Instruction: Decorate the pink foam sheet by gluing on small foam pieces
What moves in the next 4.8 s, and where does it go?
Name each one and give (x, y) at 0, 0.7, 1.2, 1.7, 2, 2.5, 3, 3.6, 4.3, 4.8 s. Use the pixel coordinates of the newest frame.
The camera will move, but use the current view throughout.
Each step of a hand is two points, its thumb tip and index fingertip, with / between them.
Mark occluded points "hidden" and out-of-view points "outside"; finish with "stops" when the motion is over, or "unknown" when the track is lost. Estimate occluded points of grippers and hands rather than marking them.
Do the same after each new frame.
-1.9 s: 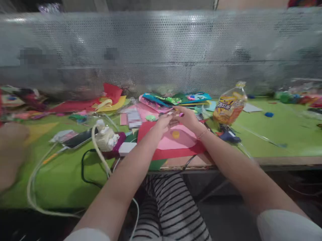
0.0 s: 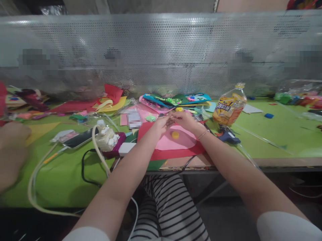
left hand: (172, 113)/(172, 115) (173, 115)/(175, 114) (172, 110)/(175, 114) (177, 112)/(178, 116) (177, 112)/(176, 117) (175, 114)/(175, 116) (177, 114)/(176, 117) (179, 120)/(178, 120) (179, 118)/(177, 122) (175, 116)/(173, 120)
right hand: (172, 119)/(167, 117) (179, 109)/(178, 108) (173, 121)/(167, 116) (178, 115)/(172, 112) (177, 117)/(171, 110) (175, 117)/(168, 112) (174, 120)/(171, 118) (173, 123)/(171, 120) (178, 119)/(177, 123) (175, 119)/(170, 119)

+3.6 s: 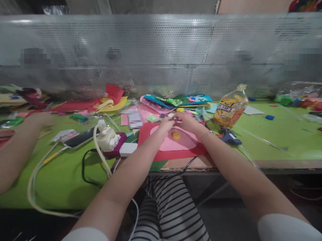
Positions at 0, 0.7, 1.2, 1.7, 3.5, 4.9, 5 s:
left hand: (180, 120)/(179, 120) (180, 118)/(178, 122) (176, 117)/(175, 120) (176, 119)/(176, 119) (176, 115)/(175, 117) (174, 112)/(179, 116) (174, 112)/(179, 116)
right hand: (174, 123)/(172, 121) (179, 120)/(178, 123) (176, 120)/(171, 119) (175, 122)/(172, 118) (176, 119)/(171, 117) (175, 120)/(173, 121) (175, 120)/(174, 122)

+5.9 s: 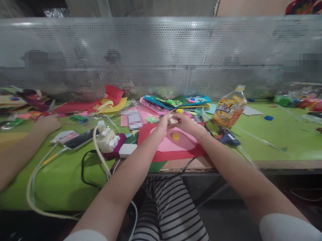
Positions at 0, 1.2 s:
left hand: (170, 112)/(176, 116) (176, 120)/(176, 116)
right hand: (173, 124)/(171, 122) (174, 119)/(171, 113)

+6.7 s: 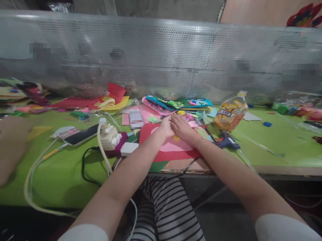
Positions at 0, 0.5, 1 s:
left hand: (175, 116)/(177, 115) (173, 115)/(175, 117) (170, 116)/(171, 118)
right hand: (171, 124)/(168, 118) (170, 124)/(172, 125) (178, 115)/(172, 112)

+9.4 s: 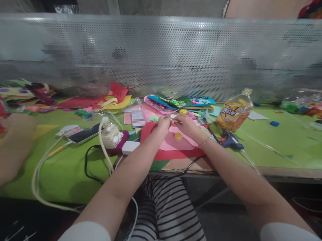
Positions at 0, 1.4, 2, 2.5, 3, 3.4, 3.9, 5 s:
small cream-white clay piece: (174, 116) hidden (173, 117) (174, 124) (174, 126) (174, 131) (173, 134) (177, 135)
left hand: (172, 117)/(170, 117) (173, 118)/(172, 116) (173, 122)/(173, 122) (174, 125)/(173, 125) (174, 127)/(170, 124) (172, 132)/(172, 129) (176, 134)/(175, 131) (174, 134)/(175, 134)
right hand: (177, 121)/(172, 122) (173, 123)/(168, 123) (177, 121)/(174, 119) (176, 127)/(177, 124) (174, 128)/(176, 130) (175, 133)/(173, 134) (176, 140)/(174, 140) (181, 141)/(178, 137)

